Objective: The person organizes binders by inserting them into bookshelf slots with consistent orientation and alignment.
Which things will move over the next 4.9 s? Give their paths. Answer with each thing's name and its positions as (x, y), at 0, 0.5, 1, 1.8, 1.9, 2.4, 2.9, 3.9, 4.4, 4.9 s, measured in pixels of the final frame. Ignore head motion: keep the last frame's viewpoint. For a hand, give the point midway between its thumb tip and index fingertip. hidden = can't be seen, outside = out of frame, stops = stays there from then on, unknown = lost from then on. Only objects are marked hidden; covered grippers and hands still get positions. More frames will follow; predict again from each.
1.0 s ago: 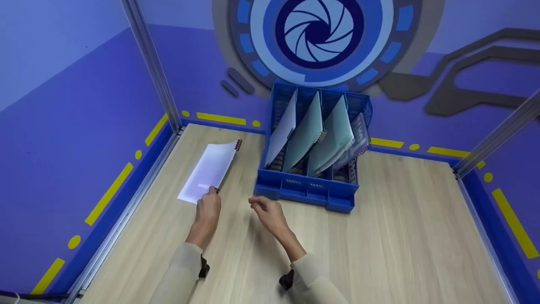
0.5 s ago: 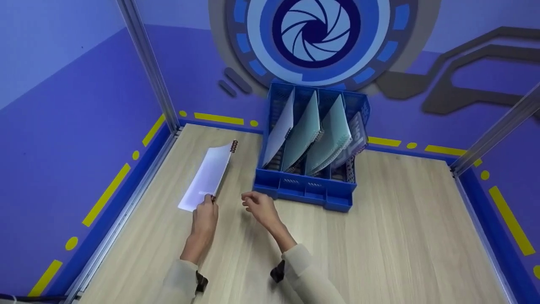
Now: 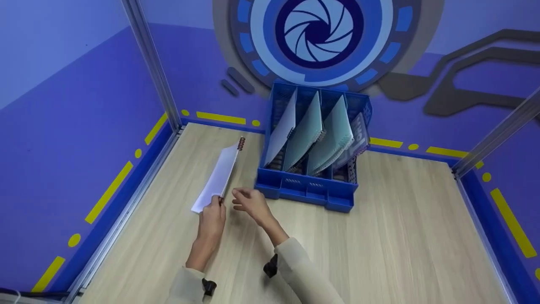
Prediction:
lavender spiral binder notebook: (219, 177) (236, 175) (245, 175) (252, 164) (254, 161) (263, 156) (286, 145) (294, 138) (293, 140) (295, 145)
left hand: (225, 205) (237, 207) (245, 209) (238, 205) (237, 204) (240, 200) (254, 188) stops
right hand: (237, 194) (242, 185) (250, 188) (258, 179) (260, 178) (273, 176) (292, 169) (302, 163) (292, 161) (290, 170)

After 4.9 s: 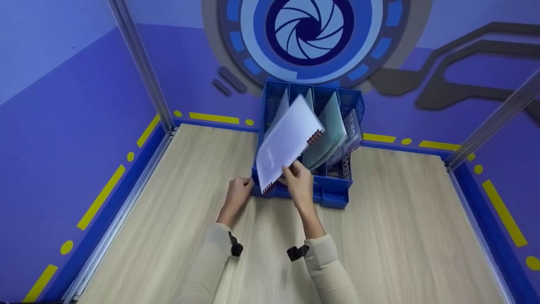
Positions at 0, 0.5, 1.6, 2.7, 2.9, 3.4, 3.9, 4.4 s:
lavender spiral binder notebook: (289, 144) (290, 139) (286, 121) (277, 128) stops
right hand: (285, 169) (286, 165) (280, 152) (278, 155) (281, 155) (280, 154) (279, 150) (276, 150)

